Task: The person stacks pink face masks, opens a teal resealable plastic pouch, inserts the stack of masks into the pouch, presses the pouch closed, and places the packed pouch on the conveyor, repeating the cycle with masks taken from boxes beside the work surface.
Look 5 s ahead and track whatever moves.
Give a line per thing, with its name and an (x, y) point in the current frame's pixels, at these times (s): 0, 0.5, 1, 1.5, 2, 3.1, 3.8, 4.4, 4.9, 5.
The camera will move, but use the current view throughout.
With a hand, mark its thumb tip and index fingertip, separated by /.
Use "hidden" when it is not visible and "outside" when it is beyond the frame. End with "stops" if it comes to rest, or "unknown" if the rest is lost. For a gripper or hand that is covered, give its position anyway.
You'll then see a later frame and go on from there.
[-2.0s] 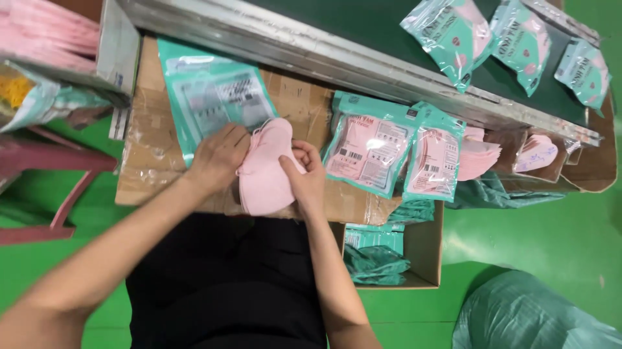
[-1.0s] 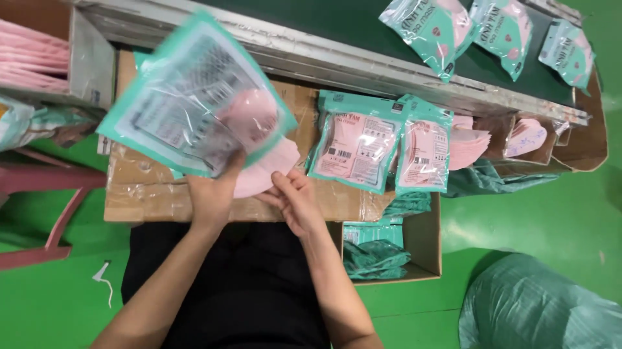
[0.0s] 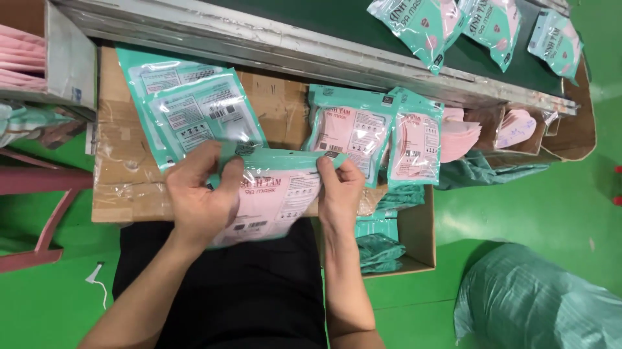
teal resealable pouch: (270, 194) (281, 195) (449, 22) hidden hidden hidden hidden hidden hidden hidden
bunch of packed teal mask pouches: (350, 131) (350, 131) (344, 142) (334, 153) (330, 138) outside stops
bunch of packed teal mask pouches: (415, 142) (415, 142) (415, 142) (394, 155) (396, 152) outside stops
packed teal mask pouch: hidden hidden hidden hidden hidden (395, 135) (571, 52) (477, 36) stops
teal resealable pouch: (206, 116) (206, 116) (206, 116) (206, 116) (206, 116) (206, 116) (206, 113) (193, 110) (208, 114) (205, 119)
left hand: (238, 162)/(243, 159) (274, 175)/(273, 164) (322, 136)/(310, 119) (332, 145)/(323, 134) (319, 127)/(321, 127) (289, 66)/(275, 15) (230, 181)/(234, 153) (166, 144)/(125, 115) (189, 134)/(148, 92) (176, 106)/(136, 55)
right hand: (323, 160)/(321, 154) (304, 176)/(308, 164) (462, 90)/(496, 72) (397, 155)/(430, 145) (409, 158)/(425, 154) (379, 165)/(407, 136) (563, 95)/(572, 97) (244, 136)/(250, 111) (247, 133)/(260, 106) (255, 128)/(264, 106)

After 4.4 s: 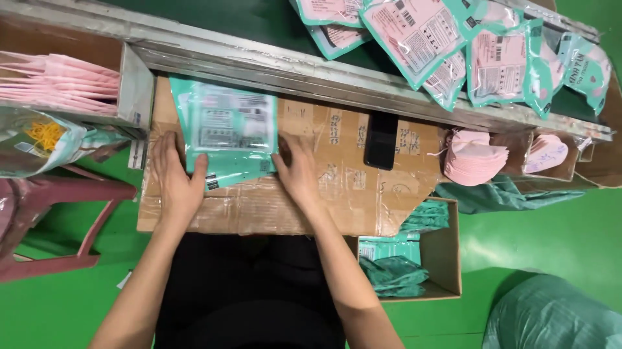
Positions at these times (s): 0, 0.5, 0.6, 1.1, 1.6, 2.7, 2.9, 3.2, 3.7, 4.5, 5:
teal resealable pouch: (231, 131) (245, 135) (242, 140) (244, 148) (244, 148) (244, 148) (244, 148) (244, 148) (252, 134) (267, 142) (256, 129)
thin pile of empty teal pouches: (199, 107) hidden hidden hidden hidden hidden hidden (268, 113) stops
stack of pink masks: hidden hidden outside outside outside (372, 196) (347, 189) (351, 202) (365, 184) (303, 190) (301, 164)
left hand: (206, 161)/(174, 135) (227, 153)/(195, 115) (219, 127)/(190, 84) (203, 56)/(191, 13) (217, 44)/(226, 30) (320, 225)/(311, 149) (316, 218)/(306, 154) (326, 218)/(328, 170) (262, 179)/(264, 167) (279, 191)/(284, 184) (284, 175)/(272, 156)
right hand: (275, 156)/(281, 133) (278, 153)/(291, 128) (285, 149)/(294, 128) (310, 150)/(299, 136) (312, 153)/(301, 138) (346, 210)/(351, 190) (326, 209)/(352, 170) (317, 215)/(356, 171) (353, 188)/(356, 174) (298, 179)/(308, 176) (308, 185)/(309, 173)

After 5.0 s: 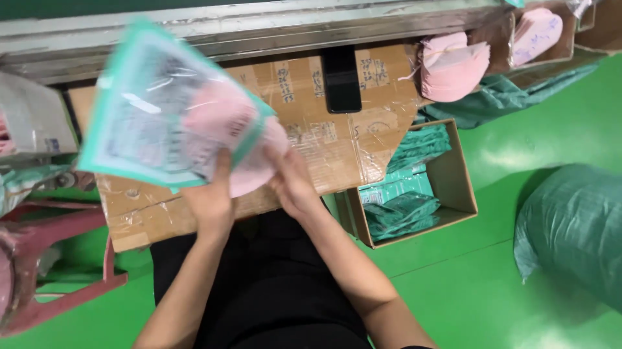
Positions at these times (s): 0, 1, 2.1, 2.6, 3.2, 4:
teal resealable pouch: (173, 111) (278, 173) (322, 191) (320, 193) hidden hidden
stack of pink masks: (236, 136) (256, 185) (311, 203) (310, 205) hidden hidden
thick bundle of empty teal pouches: (401, 215) (401, 215) (401, 215) (401, 215) (406, 216) (385, 153)
left hand: (228, 152)/(211, 135) (243, 174)/(244, 163) (304, 178)/(306, 170) (324, 168)/(328, 159) (338, 154)/(341, 133) (349, 209)/(348, 195)
right hand: (265, 154)/(265, 140) (337, 161)/(336, 156) (348, 179)/(351, 181) (365, 184)/(369, 175) (405, 216)/(415, 222) (356, 207)/(355, 193)

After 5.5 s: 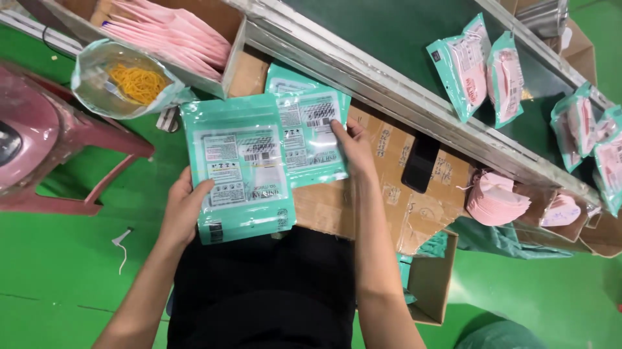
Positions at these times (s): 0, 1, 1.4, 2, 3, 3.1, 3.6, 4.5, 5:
thick bundle of empty teal pouches: (255, 160) (297, 140) (297, 143) (305, 143) (297, 138) stops
stack of pink masks: hidden hidden hidden outside (411, 219) (403, 214) (407, 214) (389, 191) (334, 182)
teal resealable pouch: hidden (300, 149) (301, 151) (317, 143) (323, 143) (323, 143) (323, 143) (312, 126) (322, 130)
left hand: (211, 180)/(214, 164) (267, 128)/(268, 122) (279, 123)/(258, 98) (311, 111)/(301, 60) (377, 236)/(398, 175) (374, 229)/(386, 168) (385, 225)/(397, 165) (301, 164)/(311, 157) (322, 153)/(331, 145)
right hand: (334, 122)/(331, 117) (335, 150)/(344, 134) (331, 146)/(347, 127) (355, 143)/(352, 129) (377, 232)/(415, 193) (376, 233)/(426, 192) (387, 221)/(442, 197) (405, 199)/(409, 184) (348, 178)/(348, 173)

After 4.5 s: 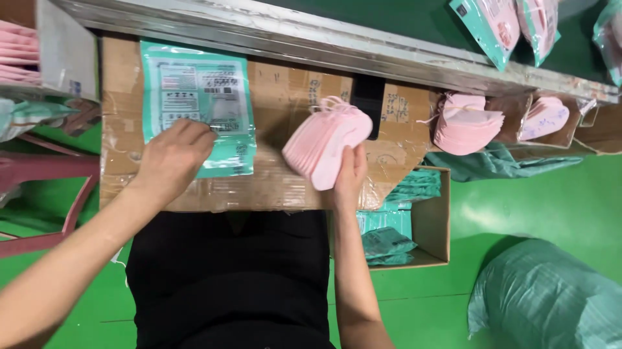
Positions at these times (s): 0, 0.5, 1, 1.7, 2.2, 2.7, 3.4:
thick bundle of empty teal pouches: (199, 111) (199, 111) (199, 111) (199, 111) (199, 111) (199, 111) (178, 101)
stack of pink masks: (328, 143) (249, 155) (271, 148) (296, 152) (291, 181) (290, 196) outside
teal resealable pouch: (197, 102) (206, 103) (227, 86) (300, 149) (303, 174) (294, 185) outside
left hand: (206, 147)/(213, 137) (213, 129)/(217, 116) (249, 141)/(229, 117) (298, 176)/(302, 139) (270, 134)/(272, 124) (289, 173)/(292, 163) (151, 105)/(138, 86)
right hand: (347, 146)/(349, 128) (261, 145)/(262, 140) (281, 134)/(295, 122) (314, 164)/(327, 142) (372, 151)/(371, 147) (320, 172)/(321, 165) (286, 139)/(291, 132)

